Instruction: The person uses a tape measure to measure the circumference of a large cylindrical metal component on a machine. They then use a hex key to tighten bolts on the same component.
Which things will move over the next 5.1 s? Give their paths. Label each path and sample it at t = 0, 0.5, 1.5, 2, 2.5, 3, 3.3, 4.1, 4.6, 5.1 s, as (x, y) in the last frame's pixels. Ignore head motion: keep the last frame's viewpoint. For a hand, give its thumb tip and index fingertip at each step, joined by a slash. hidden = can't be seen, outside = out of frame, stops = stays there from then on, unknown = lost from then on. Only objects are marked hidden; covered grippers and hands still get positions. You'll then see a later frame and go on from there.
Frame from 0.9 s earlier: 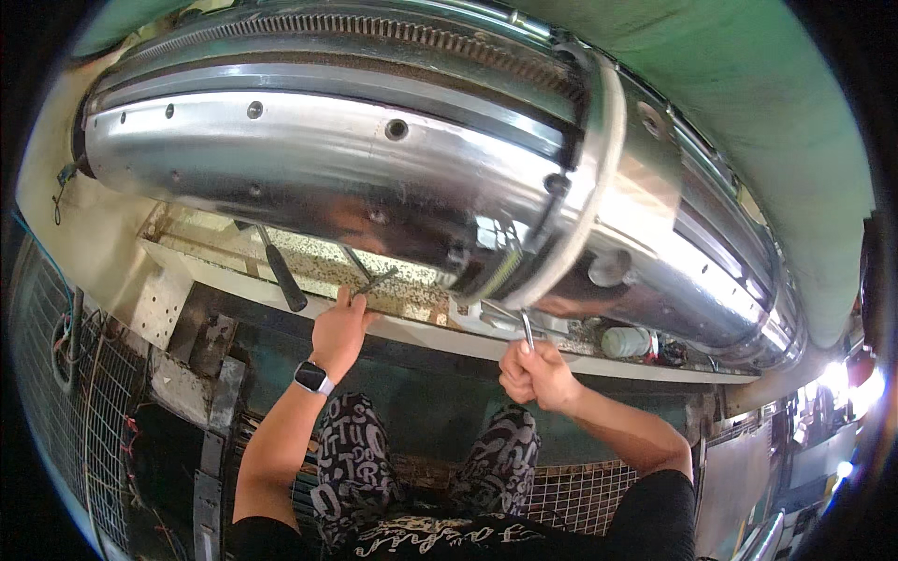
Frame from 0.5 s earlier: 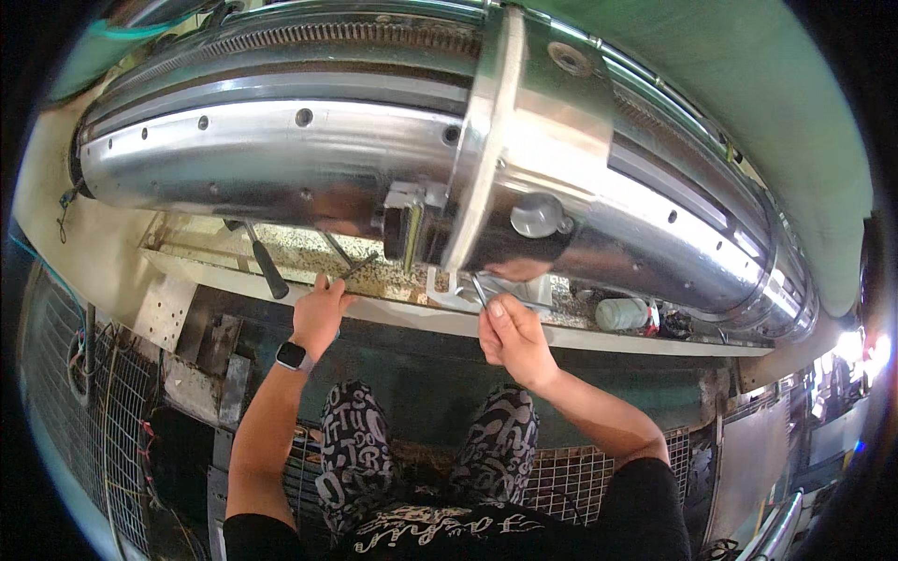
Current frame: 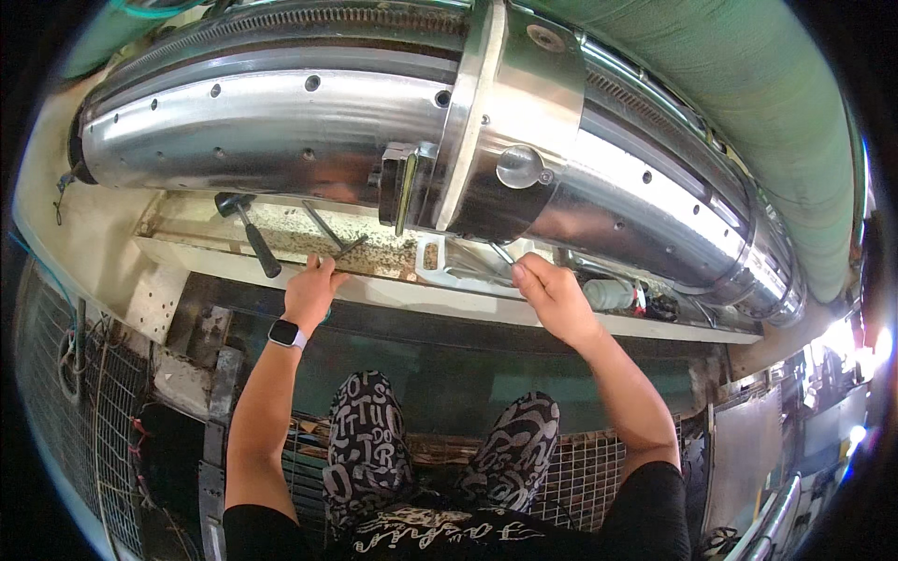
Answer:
large silver hex key: (505, 257) (503, 261) hidden hidden hidden (556, 72) (529, 50) (510, 42) (566, 30) (551, 51)
thin hex key: hidden hidden hidden hidden hidden hidden (522, 106) (516, 94) (505, 122) (510, 122)
right hand: (516, 270)/(523, 279) (505, 274)/(514, 300) (517, 269)/(515, 264) (495, 250)/(496, 241) (497, 263)/(500, 255) (576, 131)/(592, 113) (566, 88)/(585, 73) (549, 73)/(571, 57) (522, 102)/(525, 121) (534, 121)/(475, 116)

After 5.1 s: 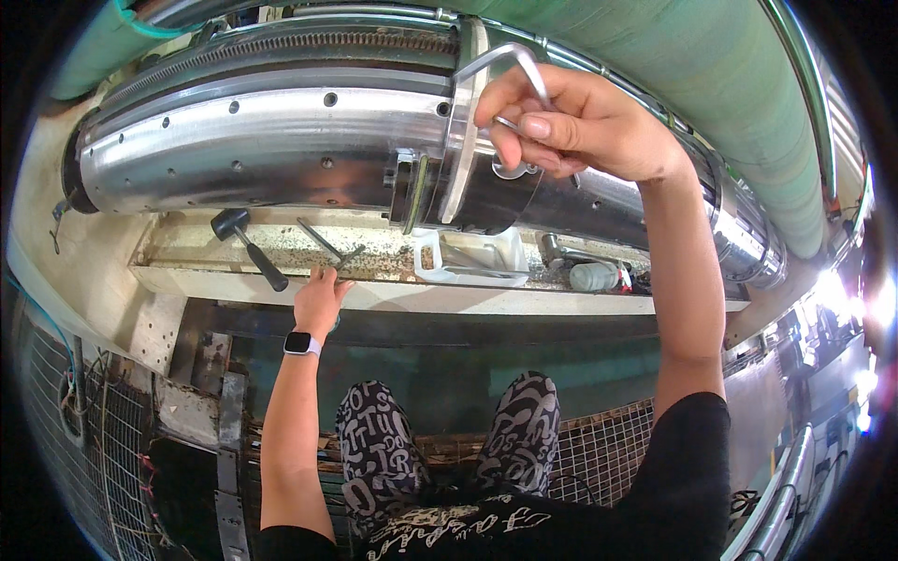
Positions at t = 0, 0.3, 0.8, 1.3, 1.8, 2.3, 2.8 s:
large silver hex key: (530, 70) (458, 114) (519, 46) (551, 60) (560, 97) (569, 141) (546, 170)
thin hex key: (505, 123) (489, 128) (506, 118) (504, 118) (501, 118) (499, 118) (484, 123)
right hand: (523, 121)/(477, 122) (501, 140)/(478, 137) (509, 79)/(515, 100) (518, 87)/(520, 110) (561, 88)/(547, 117) (559, 63)/(537, 105) (519, 70)/(516, 117)

